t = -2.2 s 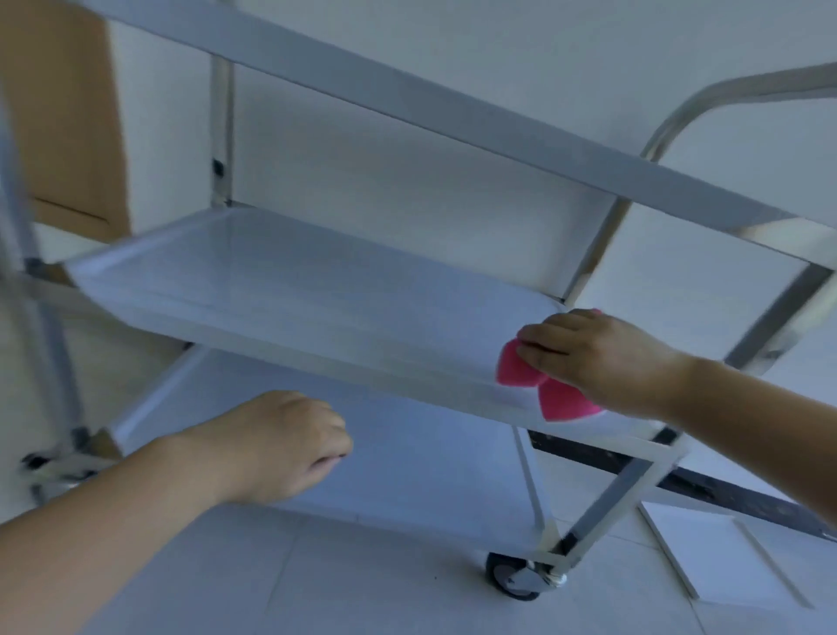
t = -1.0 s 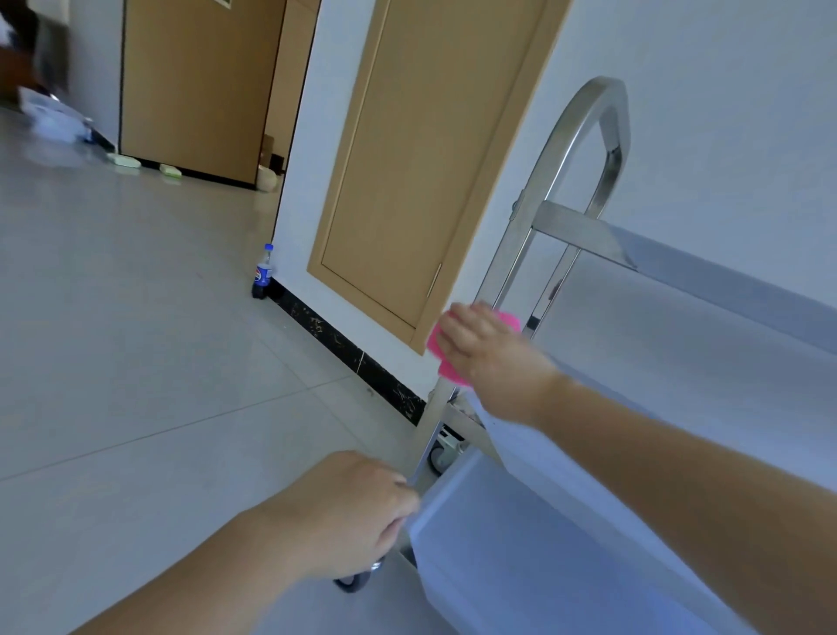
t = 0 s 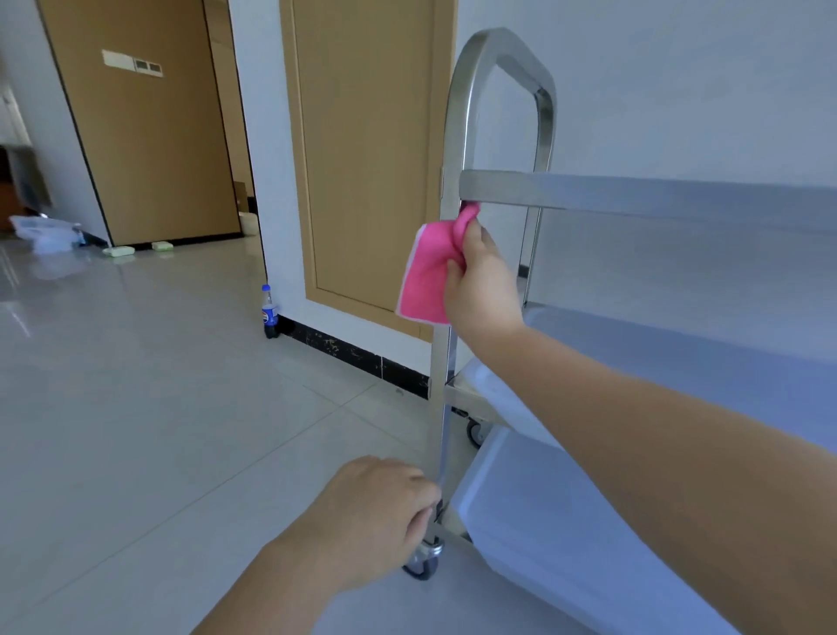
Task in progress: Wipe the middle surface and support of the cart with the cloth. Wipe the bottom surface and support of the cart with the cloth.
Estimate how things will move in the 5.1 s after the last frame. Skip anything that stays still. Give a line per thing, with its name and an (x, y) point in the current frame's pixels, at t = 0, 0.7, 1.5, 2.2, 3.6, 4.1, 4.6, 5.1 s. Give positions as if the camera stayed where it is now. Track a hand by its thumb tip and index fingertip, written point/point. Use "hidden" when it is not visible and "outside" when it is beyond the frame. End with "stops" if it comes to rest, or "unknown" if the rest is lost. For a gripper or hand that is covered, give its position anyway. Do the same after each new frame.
pink cloth: (434, 268) (443, 425) outside outside outside outside outside outside
left hand: (427, 496)/(419, 507) (426, 419)/(416, 356) (628, 591)/(643, 586) outside/(799, 627) outside outside outside outside
right hand: (461, 262)/(461, 213) (449, 415)/(450, 390) outside outside outside outside outside outside

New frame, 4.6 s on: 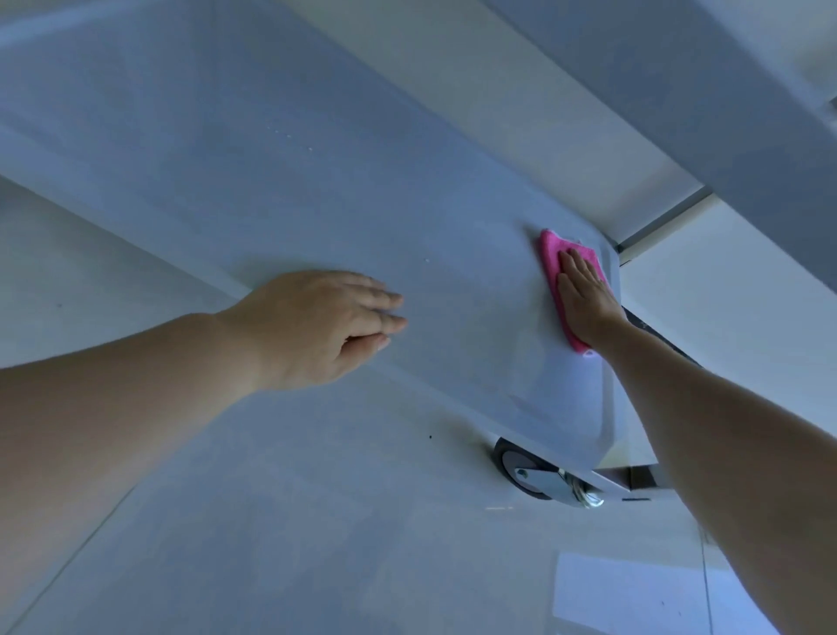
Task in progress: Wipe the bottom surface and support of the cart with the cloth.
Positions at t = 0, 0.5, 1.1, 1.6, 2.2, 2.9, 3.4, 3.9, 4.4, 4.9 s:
pink cloth: (570, 281) (572, 252) (486, 354) (473, 353) (529, 251) (473, 233) (393, 311) (379, 307) (398, 255) (457, 168)
left hand: (384, 331)/(404, 316) (369, 311)/(376, 305) (359, 314)/(375, 303) (331, 283)/(340, 265) (273, 256)/(282, 235) (279, 257)/(290, 231) (281, 258)/(285, 231) (208, 199)/(215, 167) (207, 185)/(220, 154) (208, 186)/(215, 137)
right hand: (561, 275)/(563, 252) (564, 251)/(567, 230) (470, 360)/(459, 308) (466, 364)/(454, 312) (518, 244)/(521, 218) (464, 227)/(462, 194) (383, 317)/(373, 267) (366, 313)/(364, 264) (388, 258)/(373, 215) (444, 178)/(446, 144)

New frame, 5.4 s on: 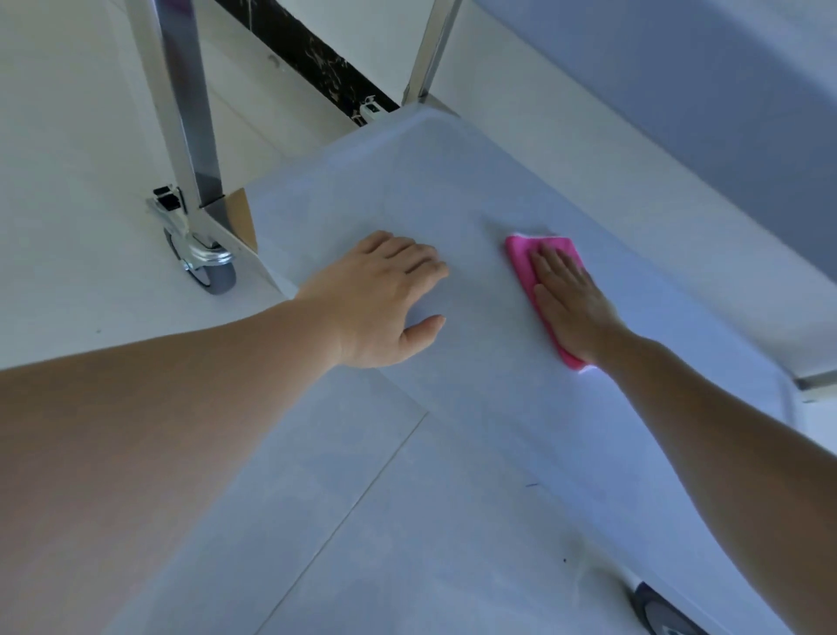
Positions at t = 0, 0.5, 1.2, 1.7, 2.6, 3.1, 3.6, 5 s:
pink cloth: (549, 295) (492, 397) (461, 332) (528, 242) (415, 258) (389, 313) (448, 220) (352, 183)
left hand: (439, 311)/(439, 263) (442, 307)/(436, 262) (320, 243)/(343, 226) (317, 245)/(343, 233) (326, 250)/(349, 222) (290, 248)/(316, 229) (292, 278)/(308, 250) (231, 285)/(265, 254)
right hand: (536, 284)/(535, 248) (473, 407)/(462, 344) (444, 331)/(435, 279) (513, 230)/(517, 204) (399, 248)/(403, 206) (371, 295)/(368, 245) (432, 207)/(434, 175) (332, 177)/(326, 134)

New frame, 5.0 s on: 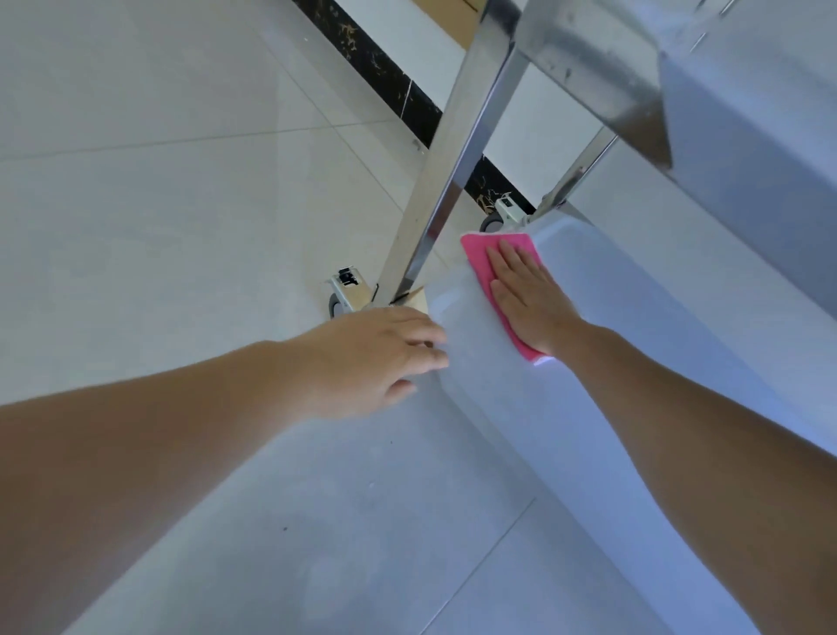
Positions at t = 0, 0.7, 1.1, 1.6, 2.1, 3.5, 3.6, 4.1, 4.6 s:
pink cloth: (507, 288) (444, 368) (422, 333) (452, 349) (546, 464) outside outside outside outside
left hand: (416, 379)/(444, 355) (277, 437)/(331, 432) (251, 432)/(307, 427) (325, 464)/(365, 465) (391, 586)/(354, 567) outside outside outside outside
right hand: (493, 281)/(492, 242) (436, 398)/(402, 347) (386, 372)/(357, 322) (428, 397)/(401, 345) (521, 506)/(489, 449) outside outside outside outside

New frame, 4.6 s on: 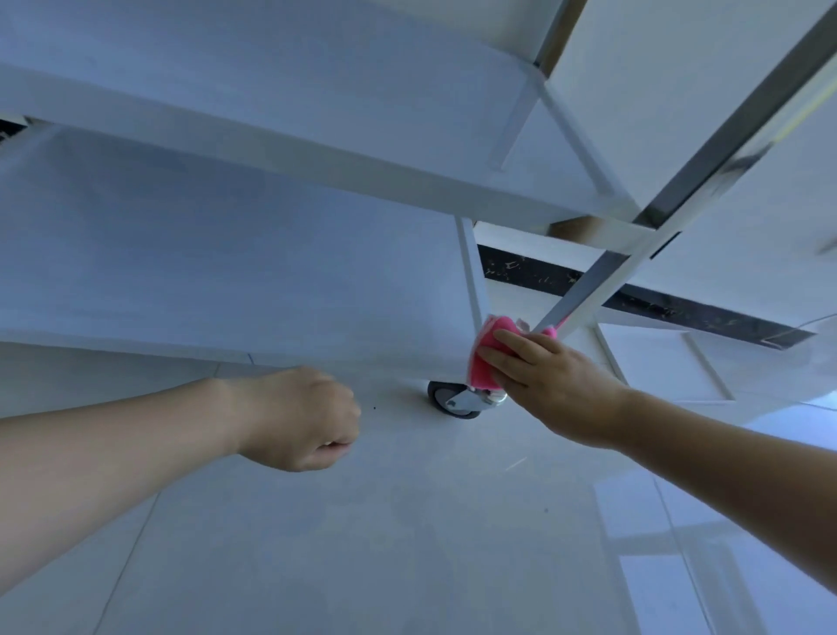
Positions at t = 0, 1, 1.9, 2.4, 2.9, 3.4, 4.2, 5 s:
pink cloth: (504, 351) (593, 304) (630, 297) (518, 375) (482, 337) (32, 300) outside outside
left hand: (351, 440)/(322, 438) (557, 283)/(545, 274) (651, 277)/(610, 241) (531, 381)/(506, 347) (497, 342)/(478, 317) (46, 292)/(4, 246) outside outside
right hand: (525, 387)/(501, 370) (627, 319)/(633, 311) (645, 346)/(624, 335) (621, 365)/(589, 360) (549, 384)/(519, 387) (229, 371)/(209, 338) (24, 337)/(25, 342) outside

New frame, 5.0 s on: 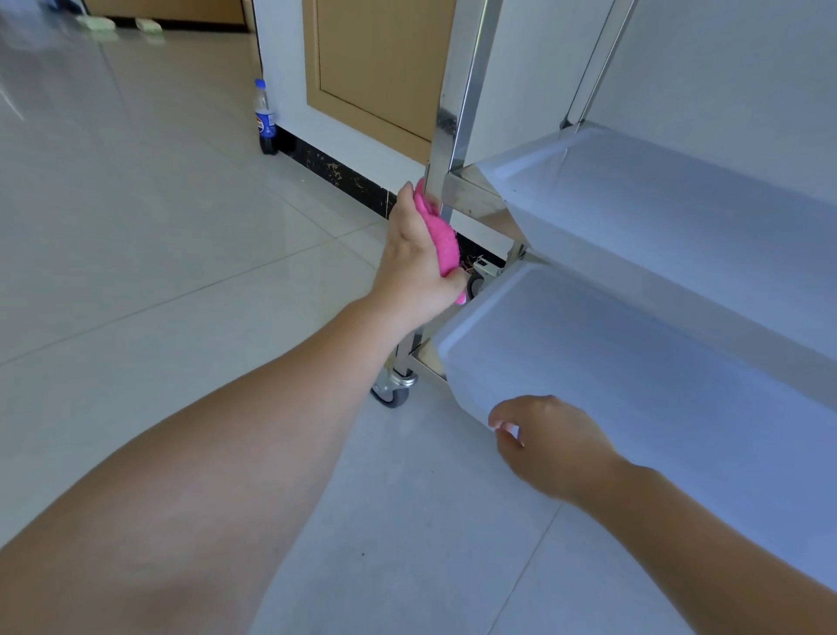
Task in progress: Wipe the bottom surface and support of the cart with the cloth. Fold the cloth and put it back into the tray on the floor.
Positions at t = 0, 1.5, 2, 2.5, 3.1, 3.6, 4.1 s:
pink cloth: (441, 241) (422, 344) hidden hidden hidden hidden hidden
left hand: (464, 272)/(409, 188) (439, 320)/(414, 340) unknown
right hand: (504, 423)/(487, 425) (506, 410)/(493, 359) unknown

